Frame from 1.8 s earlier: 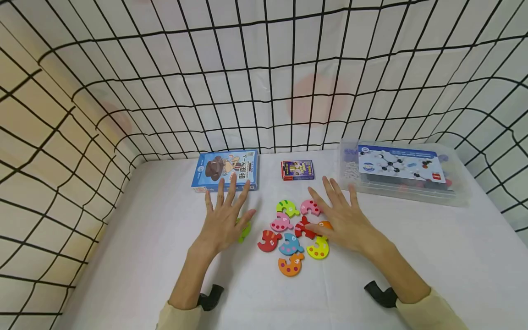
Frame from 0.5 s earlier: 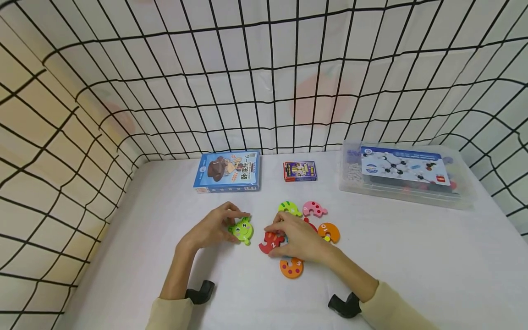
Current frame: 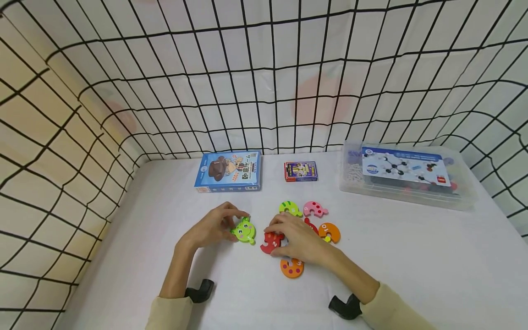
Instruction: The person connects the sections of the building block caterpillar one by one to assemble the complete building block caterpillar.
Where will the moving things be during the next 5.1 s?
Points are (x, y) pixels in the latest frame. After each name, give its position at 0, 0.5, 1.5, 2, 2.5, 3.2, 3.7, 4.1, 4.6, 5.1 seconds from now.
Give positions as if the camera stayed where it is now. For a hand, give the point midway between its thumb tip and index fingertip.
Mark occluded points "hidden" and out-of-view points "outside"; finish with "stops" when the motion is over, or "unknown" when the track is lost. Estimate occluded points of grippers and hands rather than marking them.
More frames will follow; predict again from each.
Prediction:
red number 2 caterpillar block: (271, 241) (271, 239) (262, 239) stops
right hand: (271, 243) (270, 240) (261, 238) (260, 238) (259, 240) (259, 240) (260, 240) (259, 241) (258, 241) (255, 238)

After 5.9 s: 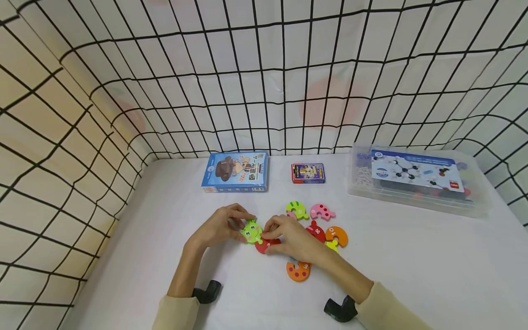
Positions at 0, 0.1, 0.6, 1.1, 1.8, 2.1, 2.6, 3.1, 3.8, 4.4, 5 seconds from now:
orange dotted caterpillar block: (299, 271) (299, 271) (299, 271) (299, 271) (299, 271) (299, 271) (294, 264) (296, 258) (292, 259) stops
right hand: (266, 244) (266, 244) (267, 241) (285, 237) (303, 264) (303, 266) (300, 258) (305, 249) (297, 257) (286, 261) (287, 260)

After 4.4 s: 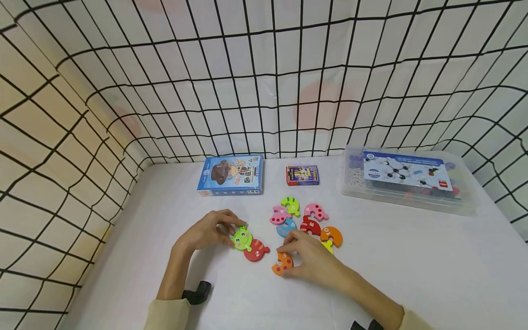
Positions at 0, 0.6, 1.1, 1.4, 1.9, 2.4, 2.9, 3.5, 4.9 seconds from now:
orange dotted caterpillar block: (284, 263) (285, 260) (283, 262) (283, 259) (279, 251) (270, 245) stops
right hand: (282, 262) (282, 261) (280, 262) (280, 259) (277, 252) (269, 246) (268, 247) (268, 250) (282, 215)

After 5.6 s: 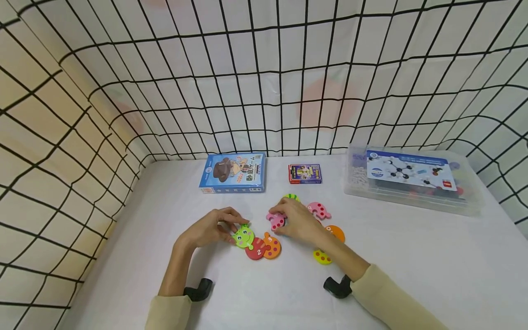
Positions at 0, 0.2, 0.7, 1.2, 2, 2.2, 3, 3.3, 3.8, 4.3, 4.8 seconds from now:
orange dotted caterpillar block: (272, 247) (272, 247) (276, 257) stops
pink dotted caterpillar block: (276, 221) (283, 225) (283, 236) (278, 242) stops
right hand: (275, 222) (281, 227) (282, 239) (278, 245) (277, 245) (277, 246) (276, 243) (291, 224) (316, 209) stops

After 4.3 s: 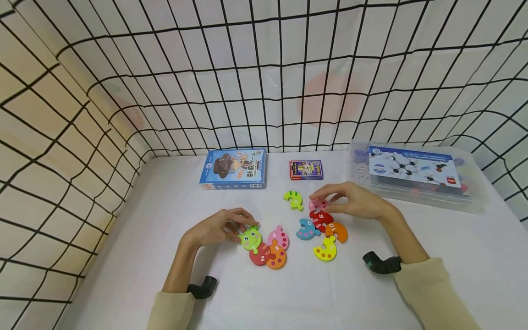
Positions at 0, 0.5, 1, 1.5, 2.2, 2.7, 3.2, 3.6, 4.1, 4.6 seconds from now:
green striped caterpillar block: (294, 199) (294, 199) (294, 199) (293, 198) (290, 208) (286, 215) (282, 223) stops
right hand: (320, 205) (320, 204) (313, 205) (298, 199) (291, 209) (286, 217) (283, 225) stops

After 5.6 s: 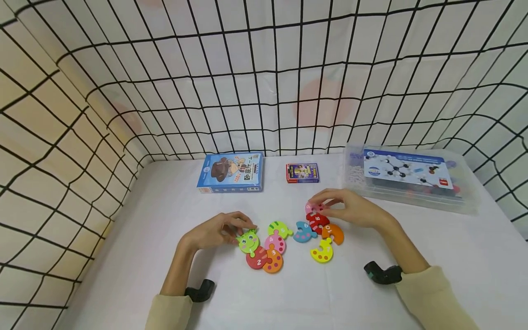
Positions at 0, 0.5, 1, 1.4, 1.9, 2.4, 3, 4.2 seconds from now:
right hand: (317, 208) (319, 206) (315, 205) (308, 215) (306, 229) (308, 231) (303, 232) (297, 231)

